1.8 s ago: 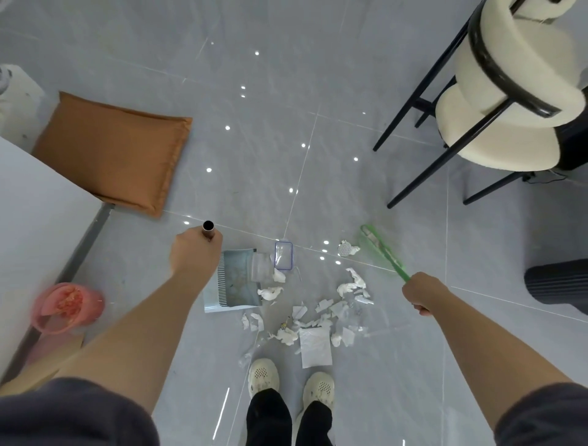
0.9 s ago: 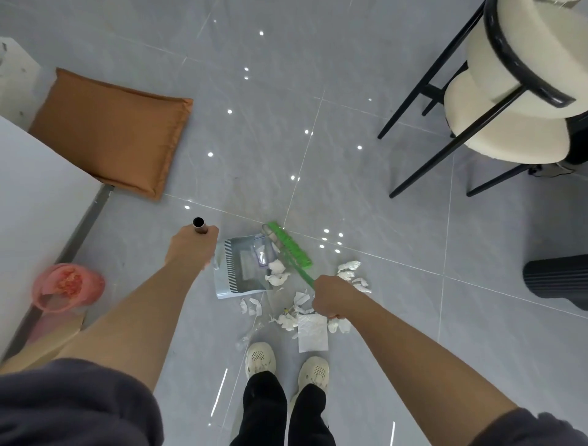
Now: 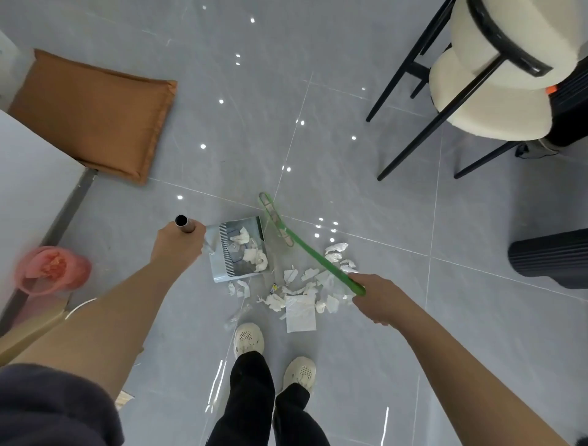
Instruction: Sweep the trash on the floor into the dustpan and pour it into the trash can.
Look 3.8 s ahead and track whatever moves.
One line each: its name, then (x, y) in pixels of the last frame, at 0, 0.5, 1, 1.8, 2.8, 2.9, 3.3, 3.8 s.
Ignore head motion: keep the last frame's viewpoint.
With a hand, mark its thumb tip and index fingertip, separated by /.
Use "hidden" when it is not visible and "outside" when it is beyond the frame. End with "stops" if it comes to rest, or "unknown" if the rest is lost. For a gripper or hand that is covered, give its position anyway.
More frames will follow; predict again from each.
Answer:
light blue long-handled dustpan: (233, 249) (255, 288) (268, 303) (269, 300) outside outside outside outside
green broom: (300, 242) (389, 262) (335, 284) (303, 292) outside outside outside outside
flat white paper napkin: (300, 313) (300, 313) (318, 324) (321, 324) (321, 324) (321, 324) (321, 324) hidden
bunch of white paper scraps: (318, 274) (318, 274) (301, 281) (285, 284) (414, 339) (432, 348) (525, 377) outside
left hand: (198, 225)/(203, 238) (228, 254)/(226, 267) (238, 273)/(241, 281) (241, 252)/(240, 261) outside outside outside outside
right hand: (364, 294)/(344, 282) (429, 320)/(421, 310) (358, 358)/(352, 336) (376, 385)/(351, 351) outside outside outside outside

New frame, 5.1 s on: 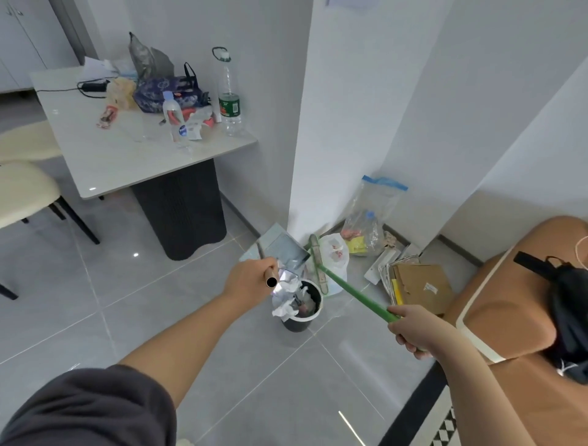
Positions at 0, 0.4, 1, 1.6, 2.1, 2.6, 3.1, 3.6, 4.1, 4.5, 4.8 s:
light blue long-handled dustpan: (276, 250) (281, 256) (261, 279) (249, 357) (248, 382) (226, 387) (125, 430) outside outside outside outside
green broom: (338, 280) (340, 286) (344, 294) (350, 331) (319, 362) (266, 378) (189, 371) (142, 381) (135, 389) outside outside
left hand: (266, 275)/(270, 280) (269, 288)/(273, 289) (232, 272)/(234, 283) (219, 324)/(223, 337) (225, 367)/(229, 376) (194, 374)/(198, 383) outside outside outside outside outside
right hand: (398, 325)/(382, 312) (398, 335)/(382, 321) (392, 334)/(379, 322) (384, 354)/(382, 360) (362, 378)/(357, 377) (330, 373)/(316, 373) (248, 379)/(241, 383) (184, 409)/(185, 406) (161, 407)/(165, 414) outside outside

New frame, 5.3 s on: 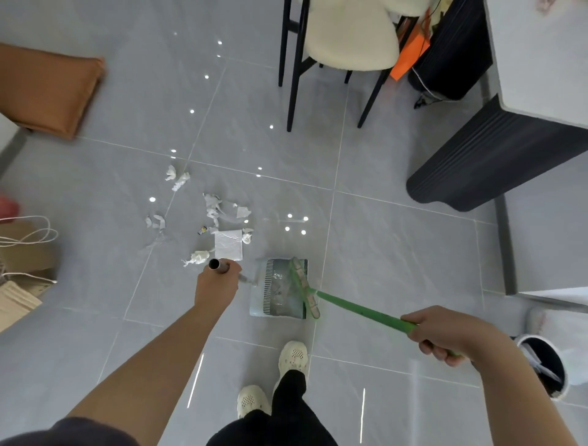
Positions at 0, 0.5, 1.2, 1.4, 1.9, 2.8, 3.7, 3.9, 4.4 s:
light blue long-handled dustpan: (277, 288) (210, 214) (115, 196) (116, 197) (106, 197) (97, 196) (23, 190) (20, 185) (51, 170)
green broom: (334, 300) (295, 195) (236, 175) (205, 172) (179, 186) (150, 178) (118, 177) (77, 194) (119, 180)
flat white paper napkin: (228, 245) (228, 245) (228, 245) (228, 245) (228, 245) (190, 261) (149, 254) (154, 251) (189, 241)
small torn white paper scraps: (216, 208) (216, 208) (216, 208) (216, 208) (216, 208) (107, 172) (71, 180) (50, 183) (75, 164)
left hand: (234, 267)/(239, 273) (154, 183)/(161, 189) (75, 172)/(81, 179) (77, 176)/(80, 181) (80, 169)/(88, 177) (46, 177)/(52, 187) outside outside (12, 138)/(18, 149)
right hand: (419, 338)/(396, 333) (342, 229)/(334, 229) (247, 209)/(241, 210) (215, 207)/(204, 207) (194, 219)/(187, 219) (184, 203)/(186, 196) (129, 202)/(140, 206) (101, 214)/(110, 218) (136, 221)/(151, 212)

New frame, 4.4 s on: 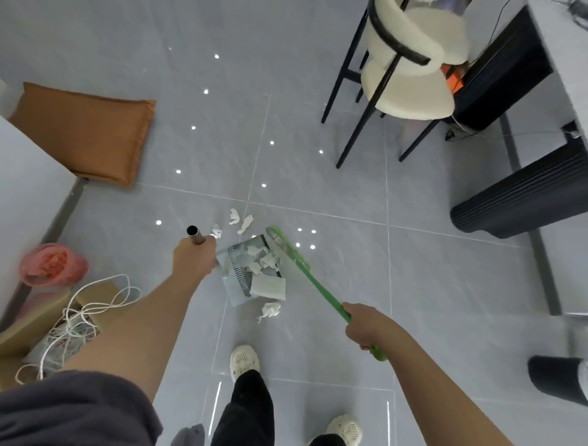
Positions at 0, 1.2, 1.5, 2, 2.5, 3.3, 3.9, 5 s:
light blue long-handled dustpan: (246, 269) outside outside outside outside outside outside outside
green broom: (307, 274) outside outside outside outside outside outside outside
flat white paper napkin: (268, 287) outside outside outside outside hidden hidden hidden
small torn white paper scraps: (261, 260) outside outside outside outside outside outside hidden
left hand: (211, 243)/(214, 252) outside outside outside outside outside outside outside
right hand: (352, 323)/(342, 305) outside outside outside outside outside outside outside

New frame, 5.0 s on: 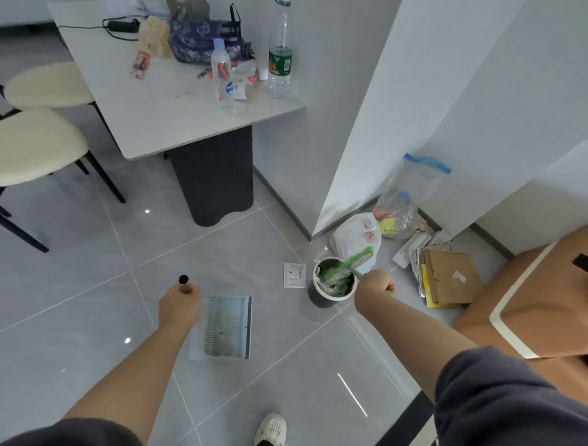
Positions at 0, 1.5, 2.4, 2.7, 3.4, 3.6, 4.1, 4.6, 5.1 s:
light blue long-handled dustpan: (222, 326) (198, 313) (199, 306) (193, 314) (151, 327) (107, 340) outside outside outside
green broom: (352, 269) (263, 238) (254, 273) (222, 301) (189, 299) (156, 303) outside outside outside
white printed packet: (295, 275) (295, 275) (295, 275) (225, 321) (187, 335) (164, 339) (58, 414) outside outside
left hand: (189, 288)/(194, 305) (183, 290)/(187, 300) (176, 295)/(182, 304) (173, 298)/(179, 307) (128, 324)/(131, 336) (78, 339)/(76, 355) outside outside outside
right hand: (381, 298)/(382, 303) (299, 269)/(300, 268) (273, 301)/(271, 308) (250, 311)/(244, 310) (222, 315)/(221, 311) (178, 338)/(186, 323) (27, 399)/(40, 377) outside outside

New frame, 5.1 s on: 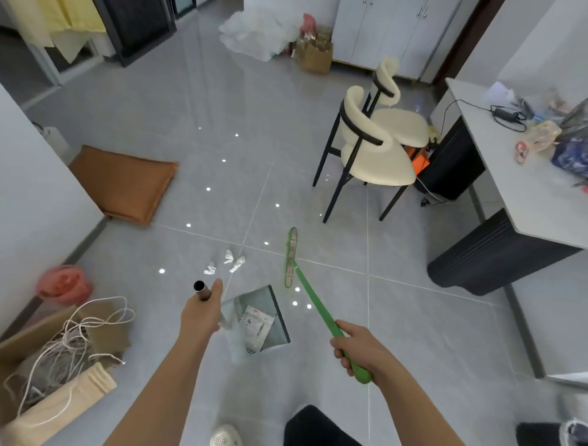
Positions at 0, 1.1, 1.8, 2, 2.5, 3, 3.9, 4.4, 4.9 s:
light blue long-handled dustpan: (254, 323) (126, 209) (128, 216) (135, 221) (177, 236) (185, 269) (132, 293) (128, 297) (131, 300)
green broom: (309, 290) (204, 203) (202, 234) (213, 251) (269, 261) (303, 284) (176, 303) (139, 301) (180, 296)
white printed packet: (255, 327) (113, 191) (115, 196) (124, 203) (172, 223) (186, 258) (117, 282) hidden hidden
crumpled white tissue wad: (250, 345) (250, 345) (250, 345) (250, 345) (250, 345) (250, 345) (215, 356) (198, 353) (183, 351)
twisted white tissue: (237, 264) (237, 264) (224, 289) (234, 306) (249, 301) (249, 301) (198, 306) (183, 308) (168, 311)
small crumpled white tissue: (228, 257) (228, 257) (211, 289) (219, 309) (237, 305) (237, 305) (192, 311) (180, 318) (168, 325)
left hand: (220, 279)/(220, 302) (106, 193)/(106, 207) (109, 204)/(107, 214) (121, 206)/(118, 217) (151, 222)/(147, 232) (152, 259)/(152, 268) (112, 291)/(110, 287) (101, 300)/(102, 302) (110, 288)/(108, 299)
right hand: (335, 342)/(329, 320) (229, 213)/(229, 218) (243, 231)/(246, 238) (261, 248)/(262, 253) (314, 277)/(309, 281) (324, 311)/(321, 311) (181, 347)/(177, 344) (166, 327)/(168, 328) (210, 327)/(209, 327)

